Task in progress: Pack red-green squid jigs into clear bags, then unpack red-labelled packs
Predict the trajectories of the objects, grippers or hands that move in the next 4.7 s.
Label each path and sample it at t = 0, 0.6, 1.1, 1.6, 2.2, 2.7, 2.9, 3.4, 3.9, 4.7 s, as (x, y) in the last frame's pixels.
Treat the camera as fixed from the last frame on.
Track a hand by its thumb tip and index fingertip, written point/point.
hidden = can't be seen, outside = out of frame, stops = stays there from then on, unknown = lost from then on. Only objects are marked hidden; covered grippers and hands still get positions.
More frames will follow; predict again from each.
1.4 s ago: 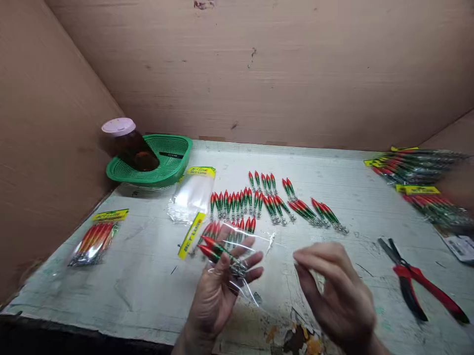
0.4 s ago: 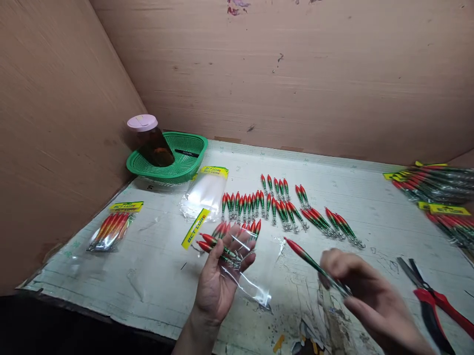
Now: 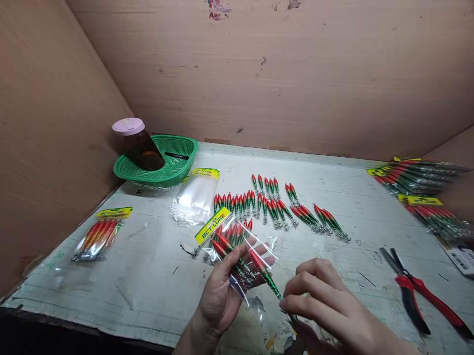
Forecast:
clear bag with yellow header: (233, 252) (229, 256) (198, 257) (224, 251) (228, 258) (233, 259) (231, 259) (203, 258) (193, 257) (198, 254)
red-green squid jig: (267, 276) (238, 251) (196, 246) (227, 246) (233, 253) (238, 254) (235, 255) (202, 255) (190, 253) (195, 249)
red-green squid jig: hidden hidden hidden (269, 284) (254, 255) (245, 248) (242, 247) (205, 247) (191, 245) (196, 241)
left hand: (238, 246)/(253, 241) (234, 252)/(246, 242) (197, 248)/(200, 228) (228, 247)/(235, 232) (237, 252)/(248, 237) (240, 257)/(250, 236) (240, 259)/(248, 234) (185, 257)/(208, 228) (178, 246)/(189, 223) (186, 242)/(193, 220)
right hand: (298, 309)/(284, 312) (283, 271)/(283, 278) (256, 254)/(247, 252) (297, 313)/(283, 315) (287, 280)/(274, 270) (284, 274)/(281, 277) (283, 270)/(280, 273) (277, 253)/(272, 249) (248, 254)/(241, 253) (263, 251)/(253, 253)

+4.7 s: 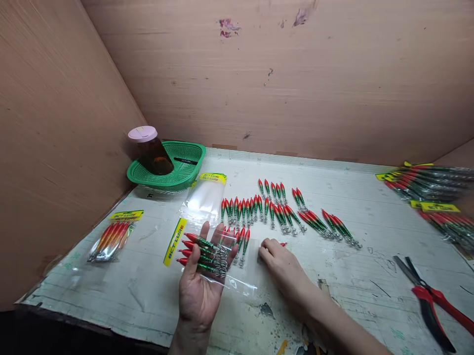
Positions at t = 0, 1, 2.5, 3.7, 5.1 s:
clear bag with yellow header: (207, 256) (231, 258) (287, 275) (286, 277) (290, 279)
red-green squid jig: (206, 244) (235, 247) hidden hidden hidden
red-green squid jig: (280, 247) hidden (298, 275) (299, 282) (302, 282)
left hand: (196, 245)/(203, 223) (227, 247)/(236, 227) (287, 295)/(273, 277) (265, 334)/(288, 329) (269, 306)/(278, 316)

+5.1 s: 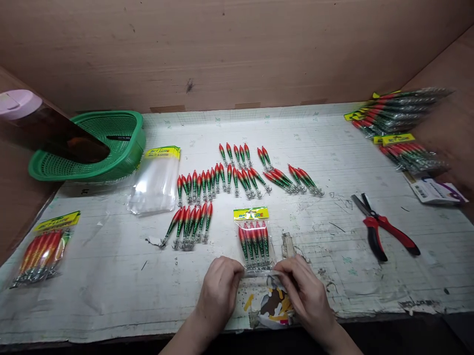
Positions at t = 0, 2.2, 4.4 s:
clear bag with yellow header: (255, 243) (426, 140) (389, 147)
clear bag with yellow header: (155, 180) (155, 180) (183, 225)
left hand: (236, 271)/(244, 278) (150, 193)/(147, 189) (207, 243)/(202, 223)
right hand: (285, 271)/(277, 277) (380, 146)/(378, 141) (236, 281)/(224, 276)

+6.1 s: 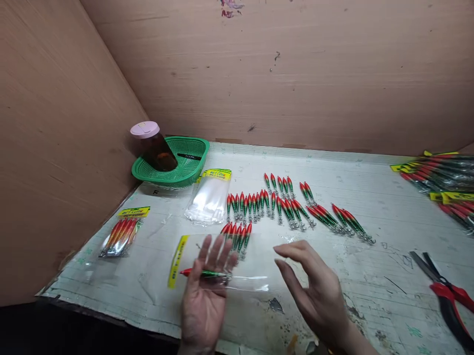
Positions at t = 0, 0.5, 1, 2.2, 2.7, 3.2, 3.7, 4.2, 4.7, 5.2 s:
clear bag with yellow header: (211, 268) (183, 264) (225, 260) (186, 259) (199, 256) (213, 255) (223, 259) (196, 258) stops
red-green squid jig: (204, 274) (181, 269) (220, 265) (179, 268) (193, 262) (209, 265) (221, 272) (191, 266) stops
red-green squid jig: hidden (255, 240) (271, 285) (182, 260) (196, 255) (212, 258) (225, 265) (193, 258) stops
red-green squid jig: hidden hidden hidden (244, 235) (260, 246) (263, 283) (229, 256) (195, 251) stops
red-green squid jig: hidden hidden hidden hidden (243, 251) (243, 251) (250, 251) (255, 252) (272, 242) (272, 246)
left hand: (202, 257)/(209, 238) (171, 255)/(181, 233) (212, 245)/(228, 230) (175, 255)/(177, 233) (187, 250)/(193, 231) (208, 248)/(217, 231) (219, 253)/(230, 237) (189, 250)/(196, 231) (188, 249)/(197, 228) (189, 249)/(196, 226)
right hand: (274, 264)/(266, 257) (253, 260)/(249, 258) (312, 326)/(300, 322) (243, 261)/(238, 260) (277, 270)/(267, 270) (297, 310)/(286, 315) (282, 268)/(265, 263) (260, 277)/(257, 276) (287, 248)/(281, 244) (292, 257)/(284, 248)

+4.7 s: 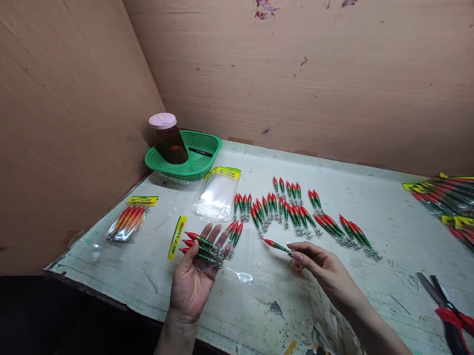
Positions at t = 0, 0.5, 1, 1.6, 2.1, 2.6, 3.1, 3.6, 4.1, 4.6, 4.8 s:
clear bag with yellow header: (206, 250) (205, 250) (205, 250) (210, 251) (231, 259) (233, 260) (193, 256) (196, 253) (198, 252) (226, 253) (236, 259)
red-green squid jig: (200, 257) (199, 257) (199, 257) (206, 259) (226, 269) (229, 273) (185, 267) (189, 262) (192, 261) (220, 263) (228, 271)
red-green squid jig: (203, 250) (201, 250) (202, 250) (209, 252) (230, 262) (234, 266) (188, 259) (192, 255) (195, 254) (224, 256) (234, 265)
red-green squid jig: (205, 243) (203, 243) (204, 242) (212, 245) (234, 255) (237, 259) (191, 252) (194, 248) (197, 247) (227, 250) (238, 259)
red-green squid jig: (278, 247) (278, 251) (273, 244) (274, 275) (252, 256) (242, 253) (194, 245) (197, 242) (200, 241) (230, 245) (242, 253)
red-green squid jig: hidden hidden hidden hidden hidden hidden hidden (244, 239) (242, 239) (280, 283) (269, 267)
left hand: (195, 243)/(206, 223) (195, 243)/(205, 222) (194, 243)/(205, 222) (206, 244)/(216, 228) (226, 248)/(239, 234) (232, 253)/(246, 240) (176, 248)/(191, 228) (177, 246)/(192, 224) (187, 245)/(197, 226) (220, 245)/(231, 226) (230, 250)/(240, 230)
right hand: (294, 254)/(287, 249) (298, 264)/(290, 254) (291, 249)/(285, 242) (318, 296)/(304, 284) (287, 282)/(274, 276) (285, 276)/(274, 278) (246, 257)/(242, 251) (240, 261)/(236, 254) (242, 265)/(236, 263) (316, 329)/(300, 311) (309, 311)/(289, 289)

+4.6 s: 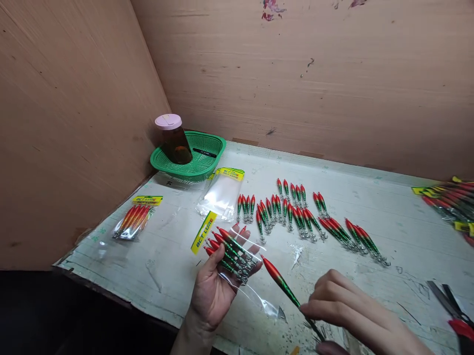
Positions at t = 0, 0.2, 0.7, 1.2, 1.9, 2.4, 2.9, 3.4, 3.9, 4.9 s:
clear bag with yellow header: (230, 254) (239, 260) (247, 265) (258, 269) (290, 275) (292, 277) (292, 275) (285, 272) stops
red-green squid jig: (224, 264) (232, 272) (238, 279) (249, 280) hidden hidden hidden hidden hidden hidden
red-green squid jig: (227, 257) (237, 266) (244, 272) (256, 276) hidden hidden hidden hidden hidden hidden
red-green squid jig: (231, 251) (242, 260) (250, 266) (263, 271) hidden hidden hidden hidden hidden hidden
red-green squid jig: (234, 246) (246, 254) (256, 261) (269, 267) hidden hidden hidden hidden hidden hidden
red-green squid jig: (284, 287) (274, 270) (273, 265) (278, 264) (304, 279) (306, 279) (306, 278) (298, 276) stops
left hand: (224, 246)/(235, 227) (233, 251)/(244, 231) (242, 256)/(255, 238) (261, 264)/(273, 255) (306, 285)/(302, 278) (305, 288)/(300, 282) (306, 282)/(297, 279) (284, 309)/(263, 272) (283, 306)/(261, 272) (262, 309)/(273, 321)
right hand: (322, 336)/(305, 316) (315, 317)/(294, 293) (336, 341)/(295, 300) (316, 305)/(316, 313) (314, 317)/(310, 327) (315, 316)/(311, 321) (316, 312)/(316, 324) (286, 326)/(279, 330) (312, 334)/(313, 352) (324, 331)/(308, 327)

